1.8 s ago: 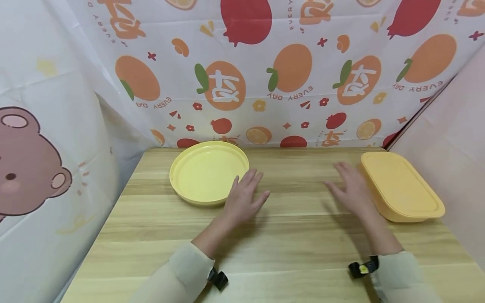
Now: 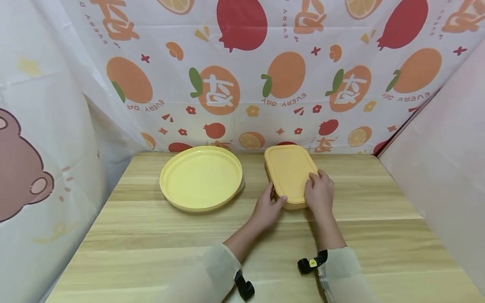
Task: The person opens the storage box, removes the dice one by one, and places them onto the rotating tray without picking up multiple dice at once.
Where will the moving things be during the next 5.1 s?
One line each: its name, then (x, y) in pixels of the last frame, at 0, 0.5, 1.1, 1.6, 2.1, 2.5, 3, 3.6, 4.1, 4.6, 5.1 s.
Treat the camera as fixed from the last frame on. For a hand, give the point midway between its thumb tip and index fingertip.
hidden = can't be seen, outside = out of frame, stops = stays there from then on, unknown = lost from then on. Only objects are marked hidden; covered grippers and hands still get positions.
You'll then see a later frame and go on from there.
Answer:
orange box lid: (292, 173) (295, 168) (296, 168) (299, 162) (336, 157) (342, 175) (340, 177) stops
left hand: (268, 187) (268, 185) (267, 185) (269, 187) (274, 195) (273, 195) (273, 194) (274, 195) (253, 184) (173, 190) (163, 201)
right hand: (298, 176) (276, 184) (272, 195) (283, 180) (351, 165) (358, 187) (357, 194) (347, 180) (293, 177) (286, 183) (285, 183)

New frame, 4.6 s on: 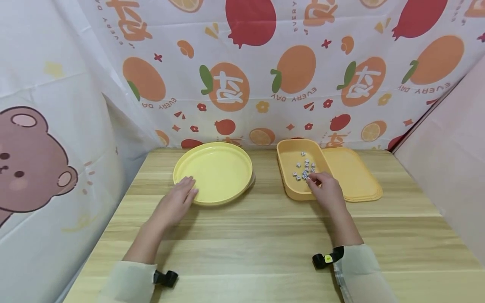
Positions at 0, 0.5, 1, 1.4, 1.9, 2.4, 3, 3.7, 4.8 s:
small white die: hidden hidden hidden hidden hidden (276, 154) (222, 173) (211, 189) (209, 193)
left hand: (184, 185) (176, 195) (174, 195) (173, 195) (173, 194) (173, 194) (173, 194) (178, 193) (178, 193)
right hand: (296, 179) (295, 179) (284, 175) (282, 177) (281, 168) (263, 155) (207, 174) (197, 193) (274, 163)

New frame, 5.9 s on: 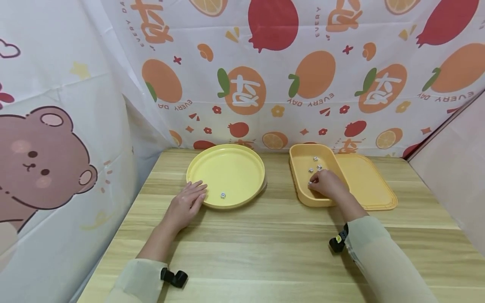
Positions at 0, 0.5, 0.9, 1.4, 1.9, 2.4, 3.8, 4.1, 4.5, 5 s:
small white die: (310, 183) (291, 164) (253, 170) (231, 188) (231, 194) stops
small white die: hidden hidden hidden hidden hidden hidden (312, 188) (312, 185) (300, 168) (257, 176)
right hand: (297, 185) (277, 165) (239, 172) (217, 190) (220, 189) (269, 166) (300, 190) (299, 187) (286, 170) (243, 179)

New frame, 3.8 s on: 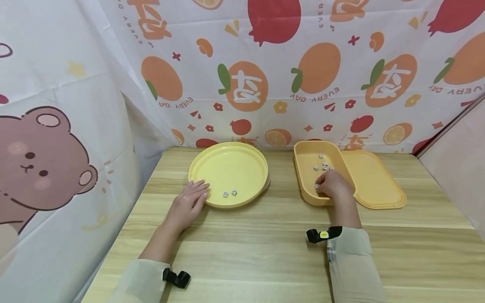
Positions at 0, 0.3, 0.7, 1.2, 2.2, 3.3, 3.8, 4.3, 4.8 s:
small white die: (317, 186) (316, 183) (304, 166) (260, 174) (242, 194) (246, 196) stops
right hand: (304, 188) (304, 186) (289, 168) (246, 177) (228, 189) (267, 166) (305, 173) (309, 180) (299, 171)

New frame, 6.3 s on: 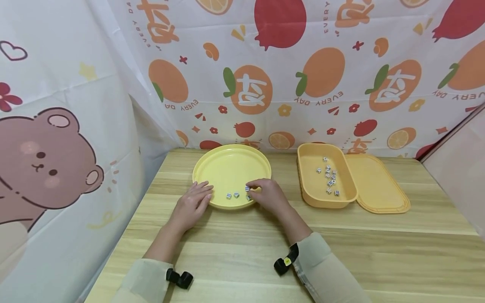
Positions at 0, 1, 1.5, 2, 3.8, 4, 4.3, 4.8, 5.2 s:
small white die: (248, 189) (215, 183) stops
small white die: (336, 193) (336, 193) (336, 193) hidden hidden hidden (308, 166) (276, 171) (253, 190)
right hand: (233, 190) (234, 190) (245, 180) (307, 175) (296, 180) (296, 173) (292, 166) (259, 172) (236, 190)

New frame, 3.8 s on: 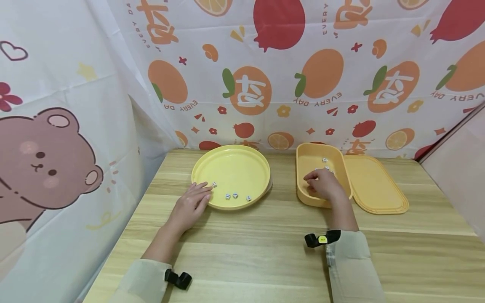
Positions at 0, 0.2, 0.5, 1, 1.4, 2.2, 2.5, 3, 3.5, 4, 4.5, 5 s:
small white die: hidden hidden (307, 167) (275, 172) (252, 190) (255, 192) stops
small white die: hidden hidden hidden hidden hidden hidden hidden hidden hidden (314, 189) (298, 181) (281, 173)
right hand: (295, 180) (295, 174) (291, 167) (258, 172) (236, 191) (235, 191) (250, 178) (304, 175) (306, 185) (300, 192) (298, 178) (266, 173)

